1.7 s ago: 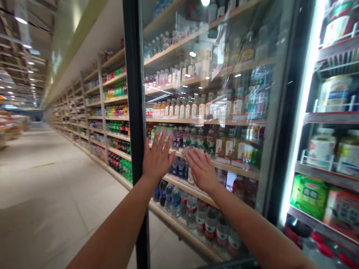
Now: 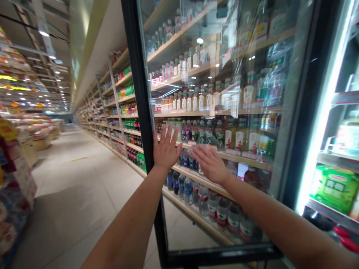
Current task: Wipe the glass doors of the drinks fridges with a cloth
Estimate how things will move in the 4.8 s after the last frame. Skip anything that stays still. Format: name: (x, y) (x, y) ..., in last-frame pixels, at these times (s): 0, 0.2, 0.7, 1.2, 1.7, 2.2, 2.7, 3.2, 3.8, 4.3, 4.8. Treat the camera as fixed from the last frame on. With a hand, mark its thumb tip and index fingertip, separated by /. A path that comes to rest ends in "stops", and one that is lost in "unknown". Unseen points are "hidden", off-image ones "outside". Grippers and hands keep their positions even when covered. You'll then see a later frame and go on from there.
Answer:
small pale patterned cloth: (196, 150) (203, 141) (195, 144) (183, 166) (186, 151) (196, 137) (215, 141) (226, 155) (231, 145) (294, 140) (205, 121)
right hand: (203, 159)/(193, 150) (208, 158)/(199, 148) (198, 160)/(191, 150) (188, 172)/(178, 166) (192, 162)/(182, 154) (198, 154)/(190, 144) (217, 156)/(208, 146) (228, 164)/(219, 155) (235, 155)/(229, 145) (281, 146)/(287, 134) (199, 136)/(199, 121)

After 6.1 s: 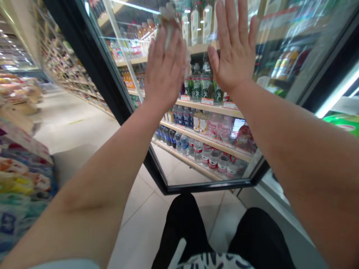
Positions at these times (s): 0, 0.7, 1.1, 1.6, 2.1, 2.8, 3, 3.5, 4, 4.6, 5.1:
small pale patterned cloth: (171, 30) (179, 62) (177, 59) (180, 29) outside outside (202, 36) (184, 21) (160, 4) (190, 36) outside
left hand: (186, 69)/(185, 42) (183, 85)/(188, 62) (180, 82)/(186, 60) (186, 71)/(195, 51) (189, 47)/(198, 18) (188, 47)/(199, 14) (194, 65)/(208, 35) (190, 68)/(201, 42) (180, 64)/(190, 26) (192, 72)/(205, 47) (191, 59)/(199, 14)
right hand: (210, 48)/(214, 5) (210, 48)/(218, 5) (211, 48)/(220, 6) (211, 49)/(218, 6) (211, 48)/(220, 7) (212, 50)/(222, 10) (213, 50)/(222, 10) (214, 51)/(219, 15) stops

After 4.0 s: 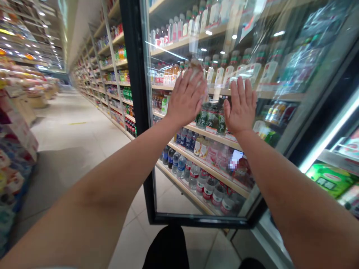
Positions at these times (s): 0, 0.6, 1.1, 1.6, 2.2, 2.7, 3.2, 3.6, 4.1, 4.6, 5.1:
small pale patterned cloth: (196, 72) (211, 90) (206, 70) (216, 88) (207, 104) (226, 86) (226, 96) (224, 92) (230, 81) (228, 83) (213, 95)
left hand: (200, 104)/(213, 85) (208, 110)/(220, 97) (209, 103)/(220, 80) (221, 113)/(225, 91) (186, 100)/(186, 73) (185, 105)/(182, 79) (184, 105)/(182, 79) (186, 109)/(184, 78) (187, 106)/(183, 79) (186, 105)/(179, 79) (183, 105)/(178, 80)
right hand: (226, 102)/(232, 81) (227, 102)/(231, 82) (228, 102)/(230, 82) (228, 103)/(233, 83) (202, 125)/(196, 109) (212, 113)/(211, 92) (212, 103)/(214, 95) (213, 113)/(211, 91) (218, 107)/(221, 87) (218, 104)/(223, 83) (204, 115)/(204, 95)

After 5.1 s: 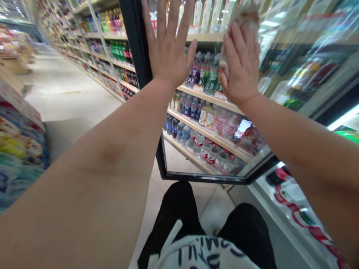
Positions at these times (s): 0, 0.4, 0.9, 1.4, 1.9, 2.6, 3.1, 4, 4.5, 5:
small pale patterned cloth: (242, 26) (223, 36) (224, 33) (250, 47) (279, 39) (332, 60) (347, 76) (279, 34) (249, 6) (205, 49)
left hand: (195, 48)/outside (194, 45)/(188, 4) (194, 42)/outside (186, 45)/(183, 2) (190, 49)/outside (188, 52)/outside (187, 51)/outside (196, 46)/outside (194, 47)/outside (190, 44)/outside
right hand: (223, 65)/(228, 27) (210, 67)/(209, 31) (215, 64)/(211, 28) (240, 64)/(250, 23) (256, 72)/(272, 33) (305, 73)/(334, 44) (308, 79)/(341, 63) (249, 75)/(256, 40) (221, 67)/(224, 21) (200, 78)/(190, 43)

